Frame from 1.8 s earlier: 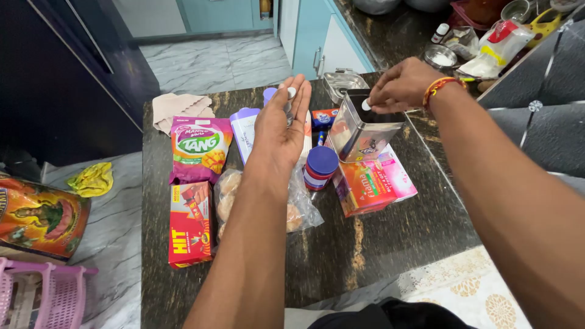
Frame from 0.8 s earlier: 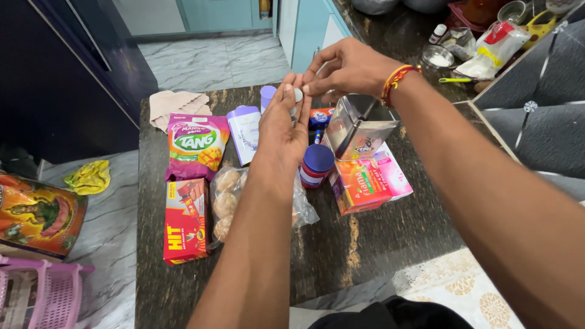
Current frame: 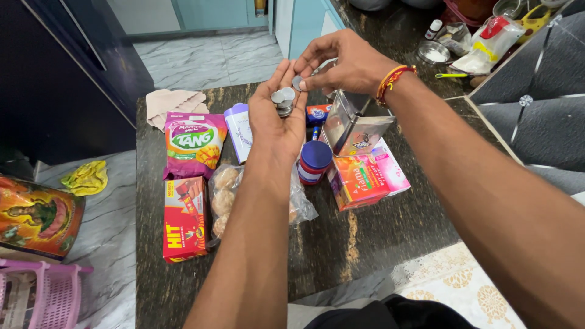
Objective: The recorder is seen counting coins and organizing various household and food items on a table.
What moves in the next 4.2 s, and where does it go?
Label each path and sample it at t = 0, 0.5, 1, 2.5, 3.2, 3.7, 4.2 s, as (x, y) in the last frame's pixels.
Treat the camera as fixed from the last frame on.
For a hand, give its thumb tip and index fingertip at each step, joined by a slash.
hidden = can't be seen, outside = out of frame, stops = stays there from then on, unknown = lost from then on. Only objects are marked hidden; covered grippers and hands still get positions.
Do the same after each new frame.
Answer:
left hand: (269, 82)/(286, 60) (283, 86)/(282, 65) (275, 73)/(280, 61) (275, 75)/(288, 64) (291, 81)/(289, 59) (281, 77)/(276, 58) (287, 83)/(282, 76)
right hand: (302, 89)/(300, 72) (305, 87)/(304, 85) (315, 63)/(309, 74) (363, 109)/(361, 104) (330, 56)/(333, 61) (289, 81)/(292, 76) (295, 92)/(289, 85)

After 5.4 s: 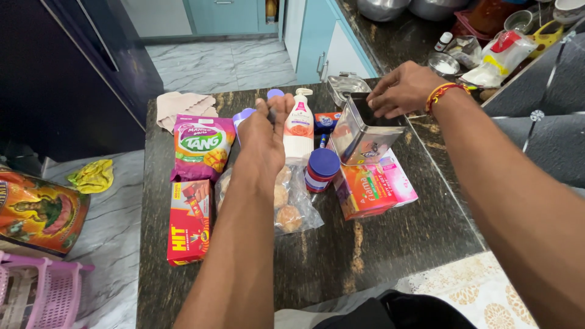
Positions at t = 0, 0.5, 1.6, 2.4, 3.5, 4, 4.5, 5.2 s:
handful of coins: (272, 115) (286, 119) (288, 111) (292, 114) (297, 112) (295, 114) (292, 113) (289, 110)
silver coin: hidden (292, 106) (306, 75) (318, 81) hidden hidden hidden hidden
left hand: (259, 100)/(276, 101) (268, 90)/(296, 86) (265, 82)/(296, 77) (283, 92)/(300, 81) (298, 89)/(298, 77) (285, 81)/(297, 77) (270, 86)/(298, 78) (268, 84)/(295, 76)
right hand: (374, 105)/(370, 102) (332, 78)/(329, 74) (317, 77)/(313, 73) (321, 85)/(326, 76) (375, 85)/(372, 85) (310, 94)/(307, 86) (317, 97)/(314, 91) (371, 78)/(369, 85)

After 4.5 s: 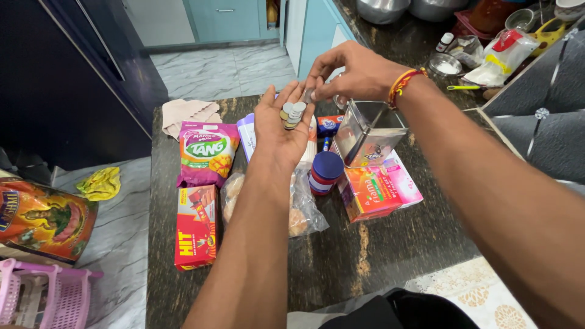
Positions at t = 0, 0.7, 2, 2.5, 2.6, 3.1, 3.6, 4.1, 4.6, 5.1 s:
steel tin with hinged lid: (369, 133) (369, 133) (369, 133) (369, 133) (369, 133) (369, 133) (369, 133) (369, 133) (345, 113) (369, 114)
handful of coins: (292, 115) (290, 113) (279, 112) (267, 116) (268, 115) (262, 118) (269, 117) (271, 116) (271, 115) (278, 114)
left hand: (270, 89)/(297, 81) (267, 88)/(294, 79) (276, 98)/(275, 82) (265, 103)/(262, 88) (264, 103)/(262, 87) (258, 104)/(256, 90) (266, 103)/(264, 89) (267, 103)/(267, 88) (269, 102)/(268, 88) (274, 100)/(274, 87)
right hand: (316, 99)/(313, 93) (369, 79)/(368, 86) (310, 111)/(319, 104) (310, 134)/(323, 123) (318, 138)/(325, 127) (323, 148)/(326, 138) (316, 143)/(321, 135) (320, 118)/(324, 108) (344, 105)/(364, 88) (375, 116)/(401, 109)

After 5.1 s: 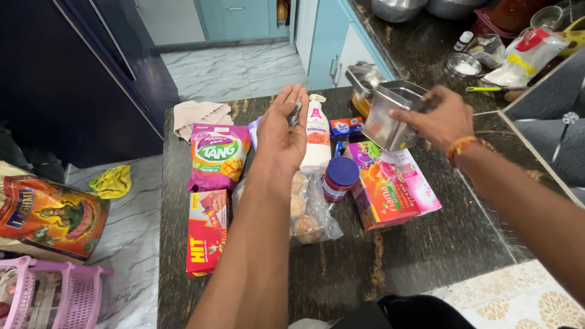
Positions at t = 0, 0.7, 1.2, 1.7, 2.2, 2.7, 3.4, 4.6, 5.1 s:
steel tin with hinged lid: (397, 114) (432, 146) (428, 151) (429, 140) stops
handful of coins: (294, 113) (303, 116) (301, 116) (301, 117) (294, 117) (291, 127) (284, 131) hidden hidden
left hand: (292, 99)/(292, 86) (301, 100)/(302, 86) (298, 100)/(300, 87) (299, 103)/(300, 89) (291, 102)/(292, 88) (289, 114)/(289, 100) (282, 118)/(281, 103) (300, 112)/(303, 103) (324, 105)/(322, 101)
right hand: (394, 116)/(420, 109) (421, 158)/(458, 159) (416, 171)/(453, 166) (448, 124)/(471, 121) (346, 137)/(348, 133) (343, 150)/(356, 133) (341, 151)/(356, 142) (448, 129)/(443, 124) (453, 113)/(446, 113)

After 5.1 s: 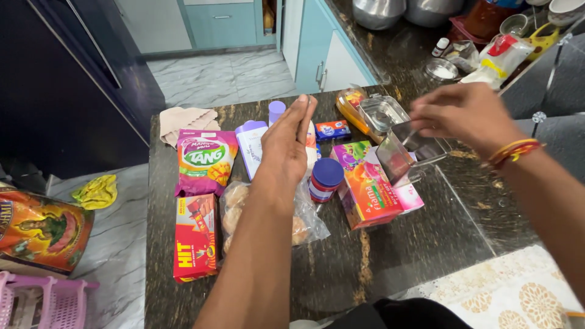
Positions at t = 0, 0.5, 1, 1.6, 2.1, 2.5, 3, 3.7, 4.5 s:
handful of coins: hidden hidden (329, 136) (314, 134) (310, 139) (306, 143) (302, 148) (309, 138) (297, 134)
silver coin: hidden hidden (377, 116) (422, 137) hidden hidden hidden hidden hidden
left hand: (303, 103)/(303, 99) (333, 104)/(333, 95) (341, 106)/(347, 104) (318, 115)/(320, 104) (305, 120)/(310, 111) (291, 117)/(298, 115) (299, 124)/(310, 121) (309, 120)/(319, 113) (295, 108)/(300, 102)
right hand: (422, 108)/(417, 109) (344, 100)/(350, 109) (376, 119)/(379, 113) (424, 139)/(426, 134) (318, 111)/(317, 111) (302, 118)/(291, 116) (326, 106)/(329, 108) (395, 128)/(401, 135) (306, 107)/(303, 105)

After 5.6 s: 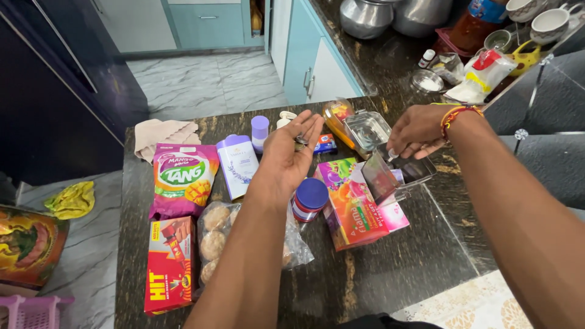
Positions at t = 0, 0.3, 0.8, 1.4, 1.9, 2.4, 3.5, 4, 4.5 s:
left hand: (302, 125)/(311, 112) (300, 120)/(306, 110) (292, 111)/(304, 111) (261, 103)/(309, 109) (308, 127)/(305, 113) (308, 125)/(309, 111) (248, 111)/(272, 105) (258, 117)/(271, 108) (261, 116)/(272, 115)
right hand: (395, 149)/(390, 151) (402, 150)/(404, 148) (315, 111)/(318, 111) (309, 128)/(309, 121) (393, 133)/(392, 129) (389, 136)/(407, 141) (270, 144)/(271, 134) (274, 156)/(268, 138) (275, 122)/(274, 118)

